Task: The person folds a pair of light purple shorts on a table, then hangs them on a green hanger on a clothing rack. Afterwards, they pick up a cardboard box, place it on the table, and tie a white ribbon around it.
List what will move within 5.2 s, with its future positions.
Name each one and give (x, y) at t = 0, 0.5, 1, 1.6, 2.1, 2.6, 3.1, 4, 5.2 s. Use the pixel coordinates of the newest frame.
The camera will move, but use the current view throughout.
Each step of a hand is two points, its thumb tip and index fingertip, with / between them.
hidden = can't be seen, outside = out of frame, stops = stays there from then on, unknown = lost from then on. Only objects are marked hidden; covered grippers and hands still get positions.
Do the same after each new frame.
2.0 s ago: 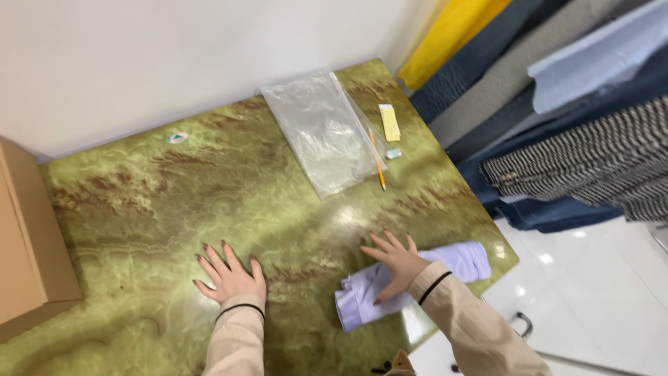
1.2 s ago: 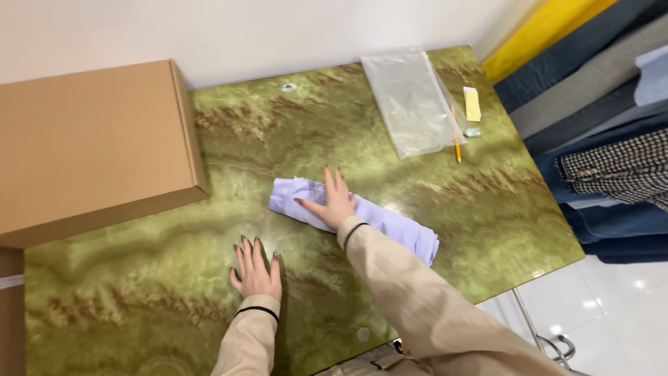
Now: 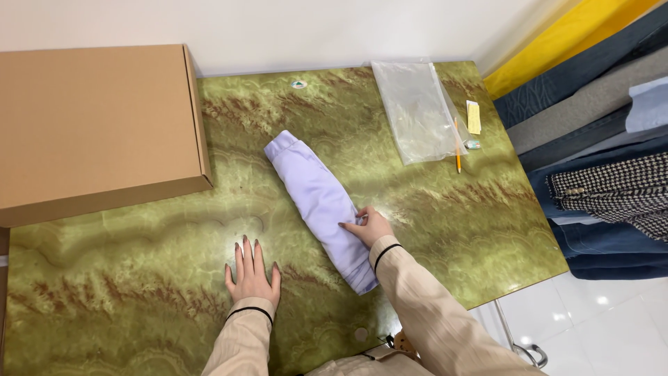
light purple shorts: (322, 209) (323, 212) (323, 214) (337, 199) (316, 230) (306, 251) (308, 252) (304, 255) (335, 250)
left hand: (274, 266)/(256, 244) (273, 268)/(257, 245) (309, 255)/(296, 236) (345, 236)/(347, 231) (279, 248)/(249, 232) (280, 275)/(268, 249) (281, 263)/(268, 240) stops
right hand: (340, 225)/(359, 219) (340, 227)/(355, 224) (344, 227)/(351, 226) (366, 216)/(367, 209) (323, 250)/(323, 226) (354, 239)/(350, 226) (350, 229)/(369, 200) (341, 225)/(350, 211) (367, 238)/(367, 211)

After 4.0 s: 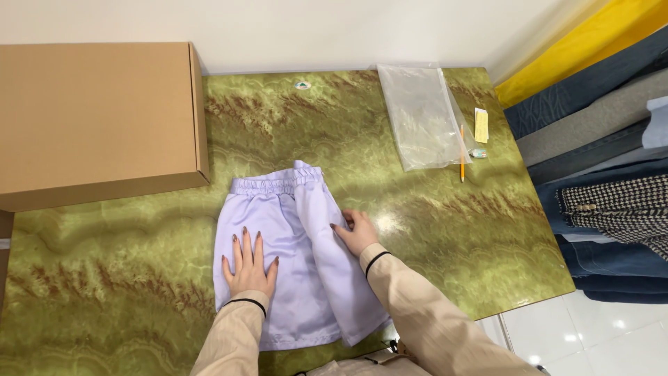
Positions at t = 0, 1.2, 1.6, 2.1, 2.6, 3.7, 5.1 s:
light purple shorts: (294, 256) (326, 253) (324, 254) (326, 259) (332, 262) (405, 337) outside
left hand: (277, 261)/(259, 235) (272, 261)/(259, 235) (271, 263)/(259, 235) (258, 197)/(251, 190) (264, 184)/(254, 187) (370, 260)/(359, 253) outside
right hand: (334, 228)/(344, 214) (359, 243)/(361, 215) (367, 187)/(369, 176) (345, 161)/(357, 158) (357, 187)/(363, 184) (531, 313)/(533, 311) outside

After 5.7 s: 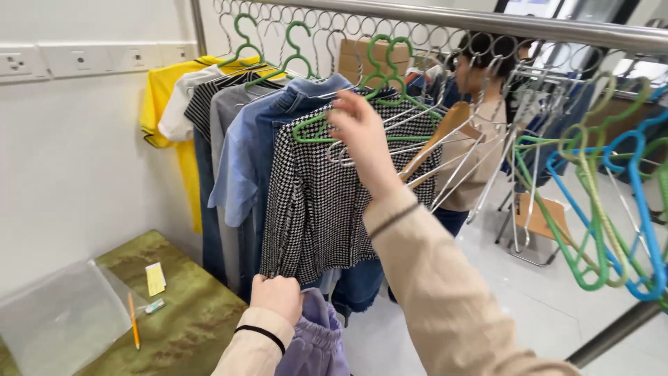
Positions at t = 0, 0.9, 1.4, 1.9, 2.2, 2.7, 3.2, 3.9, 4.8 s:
light purple shorts: (313, 339) (304, 333) (300, 333) (297, 332) (293, 328) (269, 354) outside outside outside
green plastic hanger: (365, 110) (368, 110) (373, 105) (378, 102) (366, 91) (322, 149) (298, 257) (337, 248) (310, 257)
left hand: (305, 292)/(292, 296) (292, 292)/(282, 300) (286, 292)/(274, 299) (282, 296)/(268, 303) (278, 293)/(264, 302) (241, 281)/(231, 286) (183, 274)/(169, 281) (156, 284)/(137, 308) (190, 282)/(174, 308)
right hand: (330, 113)/(336, 93) (361, 89)/(365, 92) (369, 84)/(369, 83) (371, 86)/(367, 85) (356, 86)/(351, 76) (291, 159)/(290, 149) (305, 272)/(295, 274) (366, 249)/(349, 248) (336, 259)/(321, 251)

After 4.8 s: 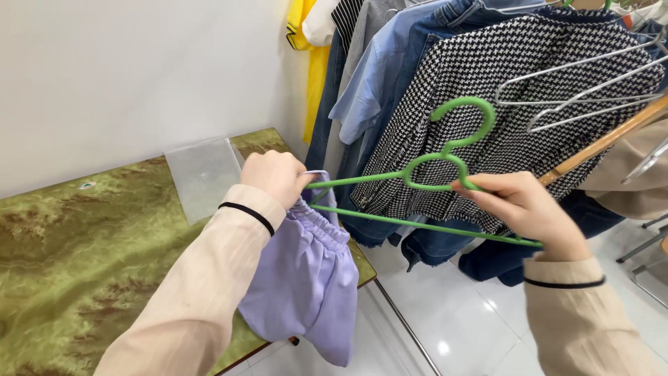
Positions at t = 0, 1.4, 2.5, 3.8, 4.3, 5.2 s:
light purple shorts: (305, 272) (330, 241) (333, 241) (379, 284) (367, 242) (366, 214)
green plastic hanger: (430, 188) (372, 182) (334, 193) (371, 194) (384, 149) (413, 145)
left hand: (316, 173)/(298, 190) (342, 166)/(339, 175) (313, 197)/(312, 198) (322, 183)/(315, 156) (376, 271)/(332, 215) (318, 204)/(299, 208)
right hand: (467, 198)/(450, 185) (404, 213)/(398, 214) (415, 195)/(421, 210) (394, 235)/(387, 226) (355, 188)/(364, 184) (488, 69)/(502, 56)

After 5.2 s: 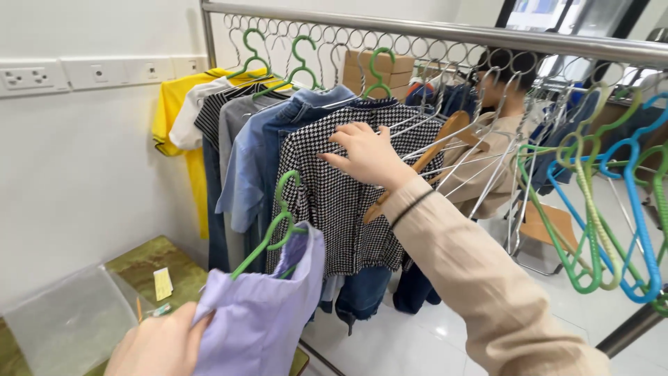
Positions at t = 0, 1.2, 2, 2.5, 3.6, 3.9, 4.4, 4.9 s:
light purple shorts: (261, 308) (352, 205) (362, 208) (350, 210) stops
green plastic hanger: (280, 232) (402, 105) (402, 105) (402, 105) hidden hidden hidden hidden
left hand: (208, 317)/(188, 328) (349, 129)/(338, 133) (361, 145)/(350, 148) (293, 241)/(271, 218) outside unknown
right hand: (321, 157)/(330, 143) (391, 154)/(406, 172) (382, 168)/(397, 177) (337, 211)/(340, 184) outside unknown

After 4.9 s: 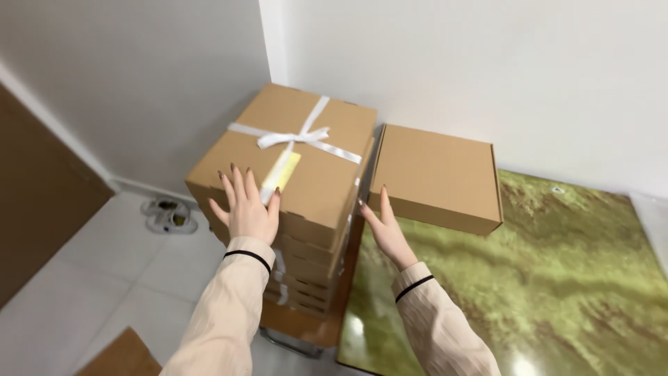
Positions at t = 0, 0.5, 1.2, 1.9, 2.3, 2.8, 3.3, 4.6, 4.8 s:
cardboard box with white ribbon: (289, 155) (282, 147) (277, 141) (486, 293) outside (638, 329) (629, 267) (637, 261) (637, 261)
yellow paper label: (282, 172) (282, 172) (271, 170) (478, 339) outside (637, 361) (638, 302) outside outside
left hand: (278, 192)/(249, 173) (233, 150)/(208, 138) (212, 139)/(213, 124) (425, 259)/(416, 221) (556, 347)/(532, 315) (597, 303)/(568, 284) (604, 265)/(559, 250) outside/(640, 251) (664, 278)/(637, 253)
right hand: (359, 204)/(383, 187) (290, 154)/(334, 153) (311, 158)/(343, 155) outside outside outside outside outside outside

